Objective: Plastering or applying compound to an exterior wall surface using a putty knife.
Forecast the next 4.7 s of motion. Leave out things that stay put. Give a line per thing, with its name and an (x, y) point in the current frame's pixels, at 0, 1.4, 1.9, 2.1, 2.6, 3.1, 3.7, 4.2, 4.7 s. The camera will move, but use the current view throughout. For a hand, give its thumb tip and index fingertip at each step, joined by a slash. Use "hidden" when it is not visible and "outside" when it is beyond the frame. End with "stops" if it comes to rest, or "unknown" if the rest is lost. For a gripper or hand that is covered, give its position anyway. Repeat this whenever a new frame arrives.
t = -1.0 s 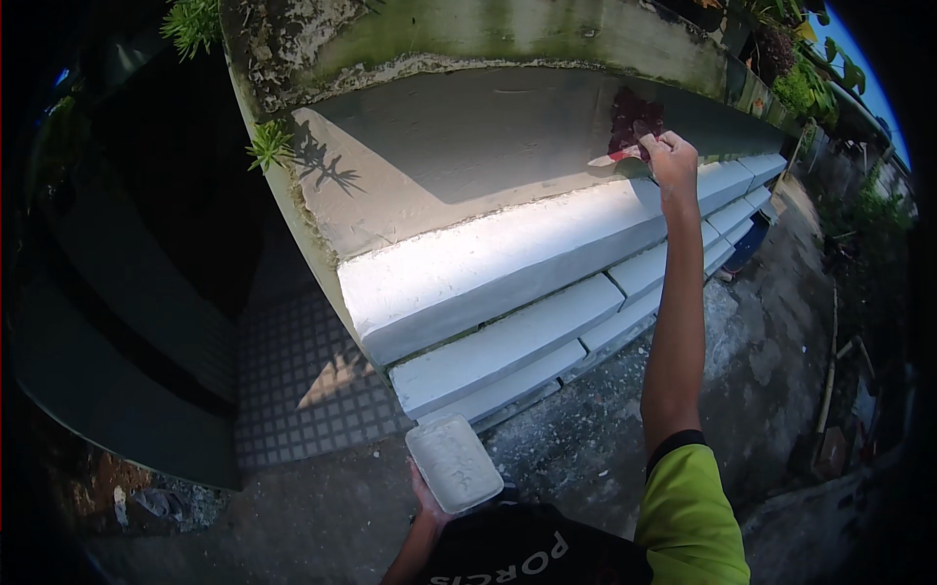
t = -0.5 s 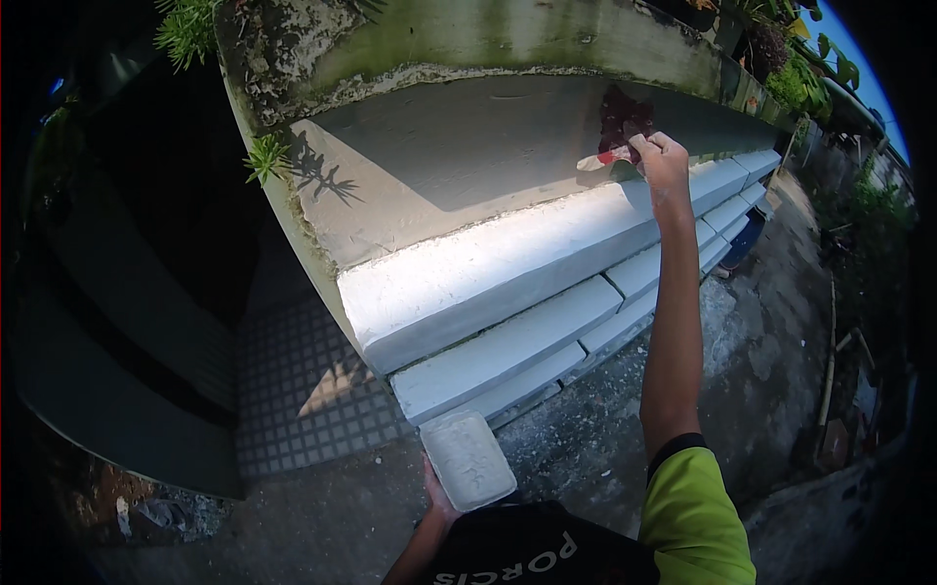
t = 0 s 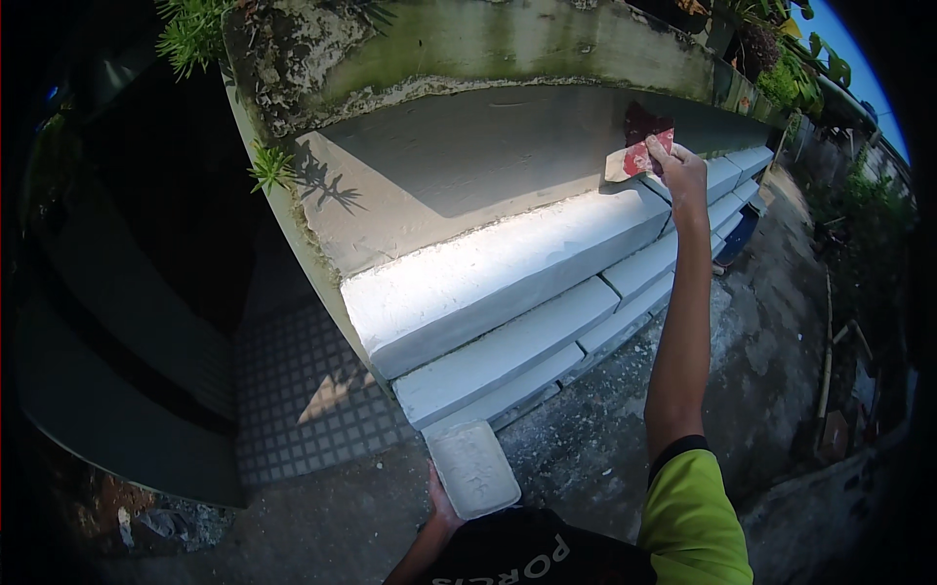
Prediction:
red putty scraper: (637, 158) (641, 162) (650, 155) (661, 155) (647, 159) (659, 152) (598, 152) (638, 188) (636, 251)
right hand: (652, 137)/(649, 151) (648, 155)/(646, 160) (663, 150)/(657, 162) (667, 149)/(676, 158) (650, 148)/(659, 156) (669, 159)/(680, 153) (592, 166)/(606, 149) (661, 213)/(696, 195) (652, 279)/(654, 267)

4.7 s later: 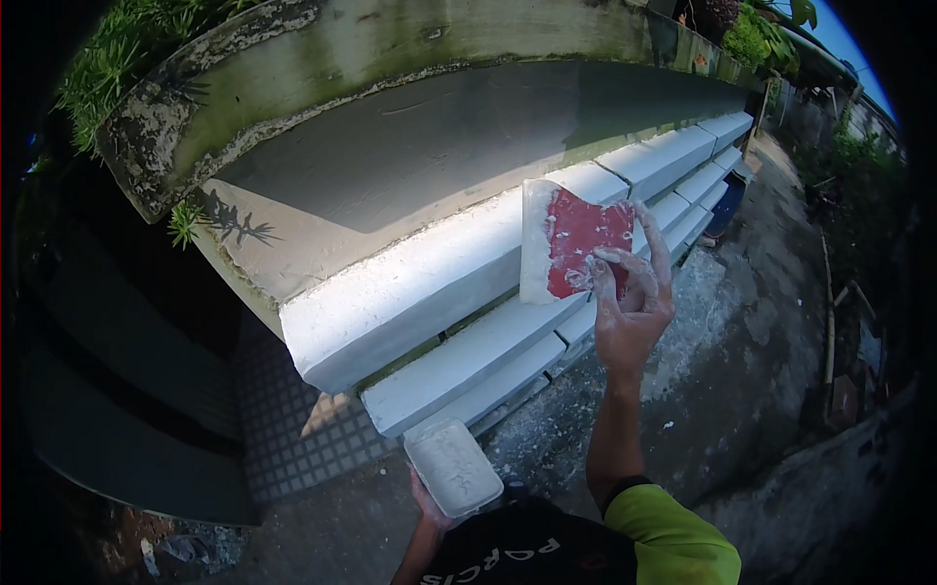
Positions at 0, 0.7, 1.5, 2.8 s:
red putty scraper: (575, 241) (452, 411) (578, 363) (518, 108)
rectangular plastic tub of white putty: hidden (422, 498) hidden (443, 471)
right hand: (599, 270)/(597, 257) (504, 426)/(490, 408) (602, 367)/(589, 361) (526, 136)/(524, 136)

